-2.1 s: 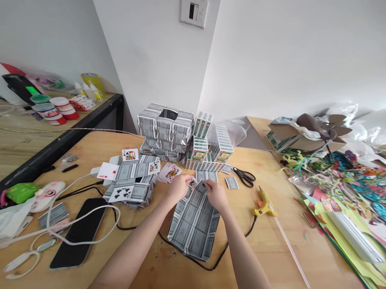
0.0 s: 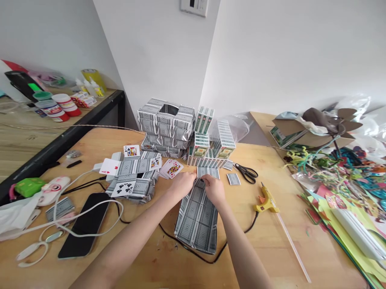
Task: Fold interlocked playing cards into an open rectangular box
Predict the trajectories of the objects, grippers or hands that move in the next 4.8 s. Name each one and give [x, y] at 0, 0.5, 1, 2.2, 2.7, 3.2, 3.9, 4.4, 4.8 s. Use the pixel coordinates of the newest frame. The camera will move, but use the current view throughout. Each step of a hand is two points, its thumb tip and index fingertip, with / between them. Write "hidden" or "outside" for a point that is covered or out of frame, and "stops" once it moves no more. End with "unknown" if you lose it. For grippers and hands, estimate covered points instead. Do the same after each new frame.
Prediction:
left hand: [192, 179]/[194, 181] [192, 181]/[195, 182] [193, 180]/[195, 181] [190, 184]/[192, 178] [189, 186]/[194, 179] [188, 185]/[194, 181] [190, 189]/[196, 185] [188, 189]/[192, 179] [189, 177]/[197, 177]
right hand: [206, 181]/[201, 180] [205, 181]/[199, 180] [205, 180]/[199, 180] [201, 183]/[199, 181] [198, 185]/[199, 185] [199, 186]/[197, 185] [201, 189]/[197, 185] [216, 177]/[212, 180] [213, 182]/[204, 183]

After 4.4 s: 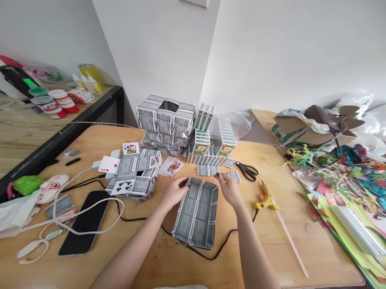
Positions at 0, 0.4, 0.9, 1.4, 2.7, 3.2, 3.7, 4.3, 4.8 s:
open playing-card box: [196, 213] [195, 209] [195, 210] [195, 208] [191, 195] [190, 196] [190, 197] [190, 198] [192, 200]
left hand: [187, 187]/[191, 177] [189, 175]/[197, 175] [190, 178]/[194, 170] [189, 177]/[194, 175] [168, 181]/[172, 179] [172, 178]/[177, 176] [175, 177]/[178, 175] [186, 185]/[190, 179] [191, 182]/[194, 185]
right hand: [217, 175]/[212, 178] [213, 180]/[204, 181] [213, 181]/[206, 179] [211, 180]/[206, 182] [208, 181]/[205, 175] [207, 184]/[205, 181] [204, 182]/[199, 181] [199, 182]/[196, 183] [201, 184]/[200, 186]

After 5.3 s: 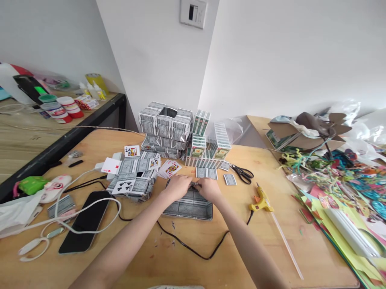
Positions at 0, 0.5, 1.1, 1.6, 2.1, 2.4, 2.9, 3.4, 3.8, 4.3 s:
pair of grey folded cards: [206, 173] [206, 173] [206, 173] [206, 173] [206, 173] [206, 173] [217, 175] stops
left hand: [190, 184]/[190, 186] [186, 186]/[189, 184] [181, 182]/[185, 180] [174, 187]/[177, 178] [174, 180]/[177, 177] [162, 186]/[170, 178] [176, 170]/[182, 165] [183, 169]/[188, 169] [178, 169]/[184, 163] [178, 186]/[184, 167]
right hand: [196, 186]/[198, 189] [197, 187]/[197, 190] [196, 184]/[193, 187] [210, 188]/[206, 182] [211, 185]/[205, 184] [215, 189]/[211, 190] [203, 177]/[202, 170] [202, 174]/[195, 173] [206, 177]/[202, 171] [203, 179]/[200, 173]

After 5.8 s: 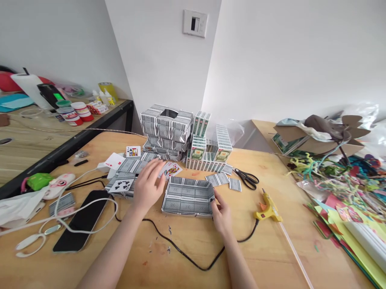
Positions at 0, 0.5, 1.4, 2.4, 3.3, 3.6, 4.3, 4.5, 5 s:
folded grey playing card: hidden hidden hidden hidden [189, 167] [192, 170] [195, 162] [197, 162] [200, 159]
folded grey playing card: hidden hidden hidden hidden [177, 166] [181, 168] [188, 162] [189, 162] [194, 160]
left hand: [164, 176]/[167, 163] [167, 173]/[171, 170] [185, 167]/[182, 163] [183, 163]/[181, 164] [173, 168]/[174, 172] [176, 169]/[177, 172] [182, 163]/[187, 162] [186, 163]/[191, 161] [184, 158]/[191, 157]
right hand: [214, 201]/[214, 191] [215, 204]/[221, 185] [224, 195]/[218, 189] [220, 193]/[213, 194] [207, 175]/[207, 168] [197, 171]/[199, 164] [204, 168]/[206, 168] [206, 168]/[206, 168] [209, 168]/[210, 156]

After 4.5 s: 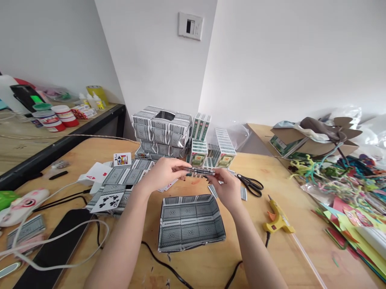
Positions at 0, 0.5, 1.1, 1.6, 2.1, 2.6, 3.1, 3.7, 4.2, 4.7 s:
folded grey playing card: [200, 170] [203, 167] [202, 171] [205, 171] [198, 174] [196, 182] [191, 191] stops
folded grey playing card: [194, 172] [204, 170] [201, 180] [188, 188] stops
left hand: [187, 172]/[192, 169] [185, 165]/[192, 164] [187, 168]/[191, 170] [179, 177]/[179, 182] [189, 180]/[196, 169] [189, 176]/[190, 179] [184, 187]/[182, 193] [181, 186]/[178, 193] [182, 186]/[181, 192] [180, 188]/[186, 189]
right hand: [210, 176]/[210, 176] [215, 177]/[214, 163] [214, 175]/[211, 175] [218, 172]/[217, 172] [209, 176]/[207, 173] [205, 182]/[203, 176] [197, 190]/[196, 191] [197, 189]/[194, 189] stops

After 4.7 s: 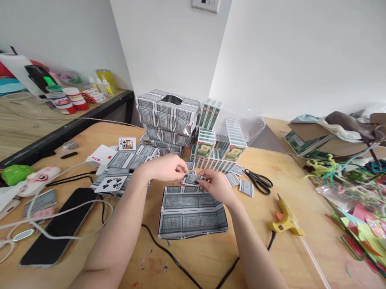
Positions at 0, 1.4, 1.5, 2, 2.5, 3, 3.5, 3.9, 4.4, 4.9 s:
open playing-card box: [192, 212] [192, 212] [192, 212] [193, 210] [196, 207] [195, 210] [199, 206] stops
folded grey playing card: [192, 180] [195, 182] [195, 183] [193, 185] [198, 182] stops
left hand: [182, 177]/[188, 178] [184, 182]/[178, 183] [184, 182]/[178, 183] [180, 186]/[180, 187] [191, 182]/[190, 181] [192, 184]/[192, 184] [189, 183]/[190, 185] [192, 181]/[195, 179] stops
right hand: [199, 181]/[197, 179] [201, 185]/[201, 185] [198, 185]/[198, 185] [198, 182]/[196, 185] [206, 180]/[203, 182] [206, 185]/[200, 181] [212, 177]/[203, 177] [210, 180]/[206, 182] stops

